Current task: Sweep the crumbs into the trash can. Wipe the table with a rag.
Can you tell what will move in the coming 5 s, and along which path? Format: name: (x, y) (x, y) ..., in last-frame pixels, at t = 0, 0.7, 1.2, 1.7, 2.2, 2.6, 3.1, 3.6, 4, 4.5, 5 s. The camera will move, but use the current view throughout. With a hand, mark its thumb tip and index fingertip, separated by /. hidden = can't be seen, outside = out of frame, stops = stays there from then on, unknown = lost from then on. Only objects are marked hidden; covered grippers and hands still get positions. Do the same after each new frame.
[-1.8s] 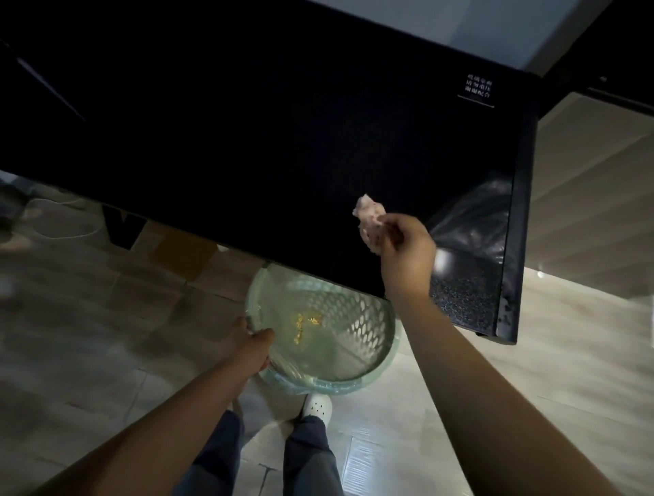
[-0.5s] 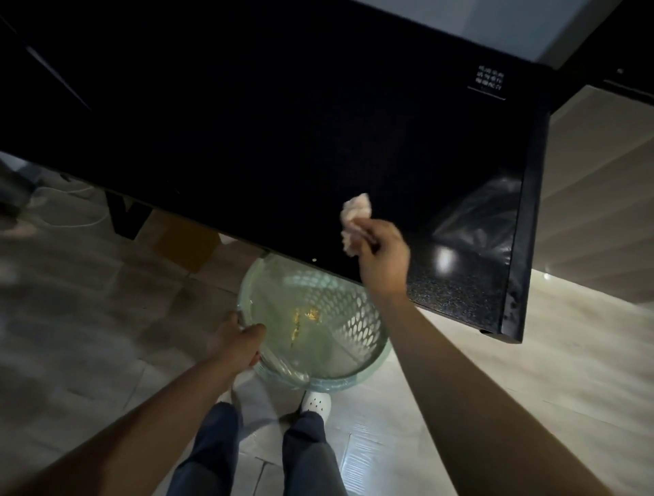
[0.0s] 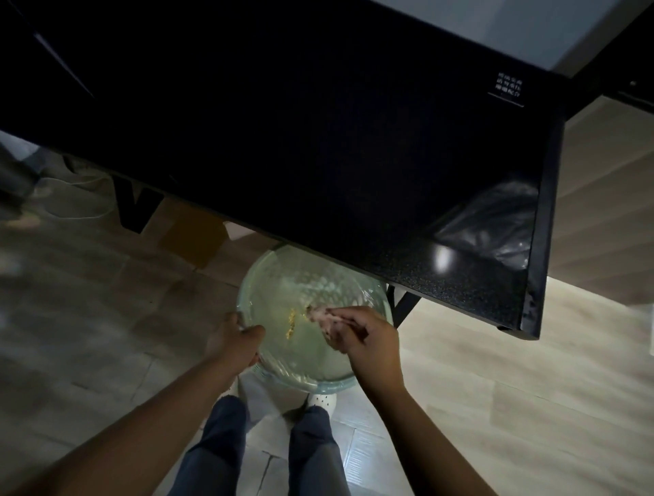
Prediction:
green mesh trash can: (313, 317) (314, 360) (338, 362) (351, 315) (363, 287) (380, 307) (380, 307) (380, 307) hidden hidden hidden
pink patterned rag: (329, 323) (351, 419) (356, 398) (361, 355) (364, 339) (373, 395) outside outside outside outside outside
left hand: (261, 329)/(252, 322) (270, 349)/(263, 333) (303, 357)/(295, 348) (318, 316)/(315, 314) (339, 291)/(322, 286) (326, 350)/(322, 339) outside outside outside outside outside
right hand: (339, 324)/(329, 313) (363, 411)/(362, 410) (364, 395)/(361, 397) (366, 354)/(366, 352) (369, 337)/(370, 336) (382, 394)/(381, 392) outside outside outside outside outside

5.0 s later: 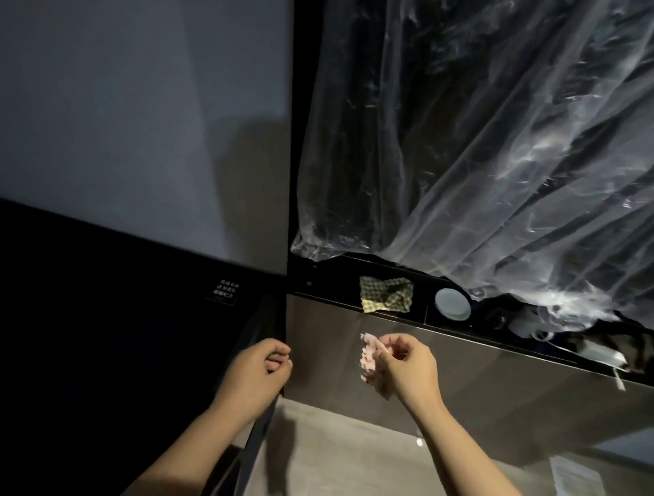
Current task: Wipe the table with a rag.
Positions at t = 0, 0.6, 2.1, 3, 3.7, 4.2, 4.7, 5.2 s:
pink patterned rag: (372, 359) (342, 292) (328, 281) stops
green and yellow checkered rag: (386, 295) (386, 295) (382, 295) (368, 327) (356, 300) (289, 413) outside outside
left hand: (288, 363)/(293, 355) (283, 326)/(286, 317) (294, 325)/(296, 320) (317, 325)/(315, 321) (348, 322)/(338, 336) (272, 404)/(256, 413) outside outside
right hand: (377, 347)/(378, 350) (351, 301)/(344, 294) (386, 301)/(398, 302) (374, 310)/(370, 312) (381, 247)/(377, 247) (311, 385)/(306, 353) outside/(37, 467) outside

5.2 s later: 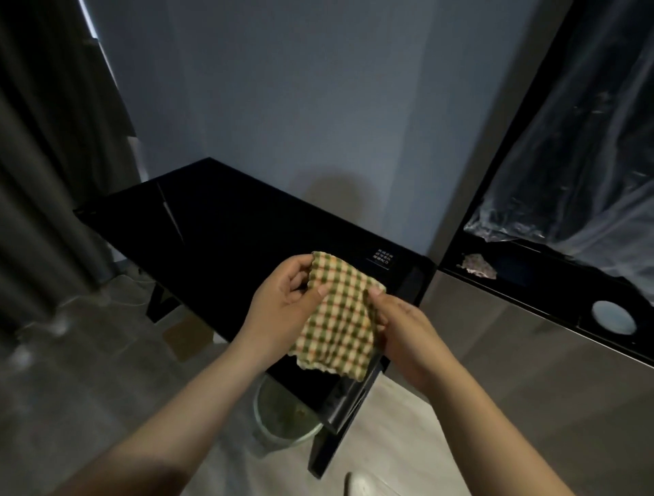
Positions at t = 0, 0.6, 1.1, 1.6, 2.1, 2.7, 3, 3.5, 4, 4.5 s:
green and yellow checkered rag: (339, 315) (391, 244) (404, 251) (430, 263) (418, 263) (419, 254) (411, 269) (405, 283) (406, 286) (407, 298)
left hand: (327, 285)/(327, 260) (377, 248)/(375, 230) (392, 247)/(390, 247) (391, 268)/(387, 265) (364, 274)/(360, 267) (365, 277)/(360, 271) (366, 277)/(360, 270) (366, 277)/(360, 270) (361, 280)/(357, 273) (346, 300)/(343, 299)
right hand: (366, 290)/(350, 296) (397, 248)/(412, 224) (409, 252)/(416, 252) (431, 264)/(434, 255) (417, 261)/(416, 265) (421, 255)/(421, 255) (411, 273)/(411, 271) (405, 289)/(404, 282) (404, 291)/(404, 286) (408, 298)/(406, 294)

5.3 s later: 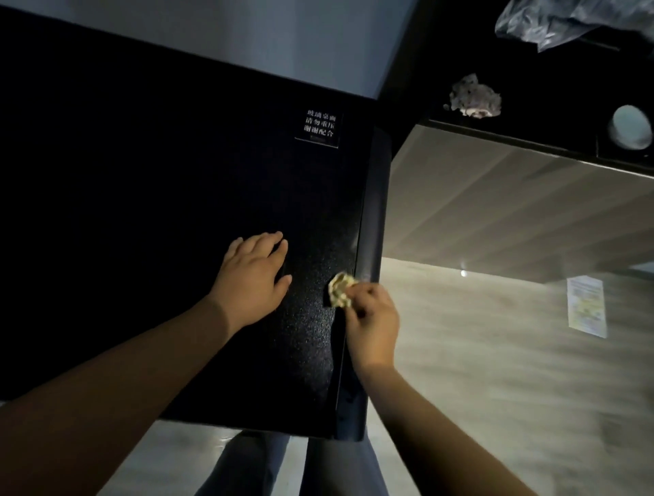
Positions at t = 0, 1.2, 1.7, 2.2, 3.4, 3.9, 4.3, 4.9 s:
green and yellow checkered rag: (341, 289) (333, 377) (332, 418) (374, 331) (363, 104) (367, 96) (341, 130) (336, 155)
left hand: (291, 273)/(285, 236) (283, 359)/(279, 328) (280, 361)/(280, 326) (284, 321)/(284, 301) (287, 181)/(274, 174) (285, 189)/(275, 176) stops
right hand: (348, 305)/(342, 295) (341, 394)/(333, 380) (336, 433)/(331, 417) (373, 307)/(372, 306) (364, 96)/(361, 96) (368, 86)/(362, 86) (345, 135)/(340, 135) (344, 168)/(337, 159)

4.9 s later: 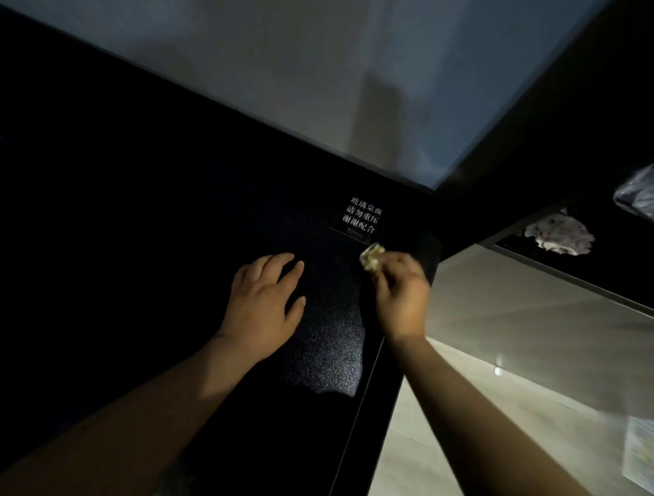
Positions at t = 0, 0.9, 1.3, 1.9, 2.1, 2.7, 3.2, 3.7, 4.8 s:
green and yellow checkered rag: (372, 258) (368, 308) (325, 369) (289, 462) (313, 462) outside outside (353, 367) (364, 172)
left hand: (304, 297)/(296, 271) (262, 363)/(265, 324) (249, 383)/(251, 346) (201, 449)/(214, 392) (198, 450)/(210, 396) outside/(202, 458) outside/(186, 470) (206, 408)/(222, 371) (279, 278)/(271, 253)
right hand: (378, 274)/(372, 262) (369, 308)/(365, 305) (332, 394)/(325, 374) (292, 491)/(285, 469) (315, 486)/(309, 465) outside outside (357, 349)/(355, 335) (363, 175)/(360, 165)

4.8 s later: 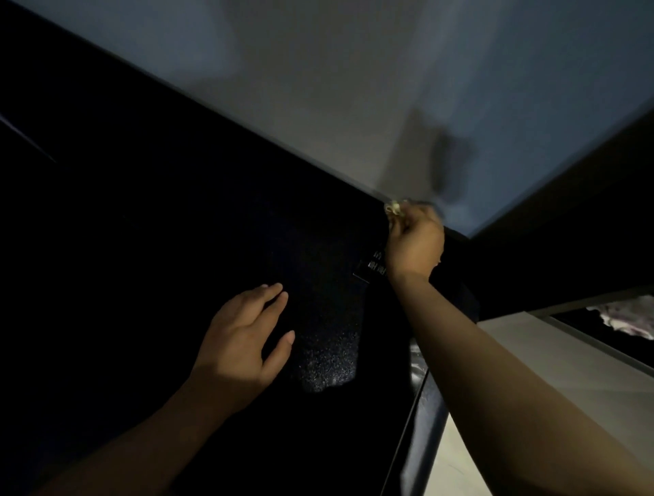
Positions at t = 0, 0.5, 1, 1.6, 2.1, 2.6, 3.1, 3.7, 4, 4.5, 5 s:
green and yellow checkered rag: (395, 214) (387, 250) (342, 310) (348, 321) (318, 359) (310, 400) (252, 481) outside outside outside outside
left hand: (290, 330)/(283, 297) (291, 334)/(282, 298) (289, 332)/(283, 300) (274, 325)/(283, 297) (243, 377)/(255, 330) (185, 484)/(196, 394) (184, 471)/(188, 394) outside outside outside outside
right hand: (394, 217)/(391, 205) (385, 243)/(382, 237) (350, 317)/(341, 311) (360, 331)/(347, 319) (326, 378)/(315, 366) (316, 427)/(309, 403) outside/(248, 484) outside outside outside outside

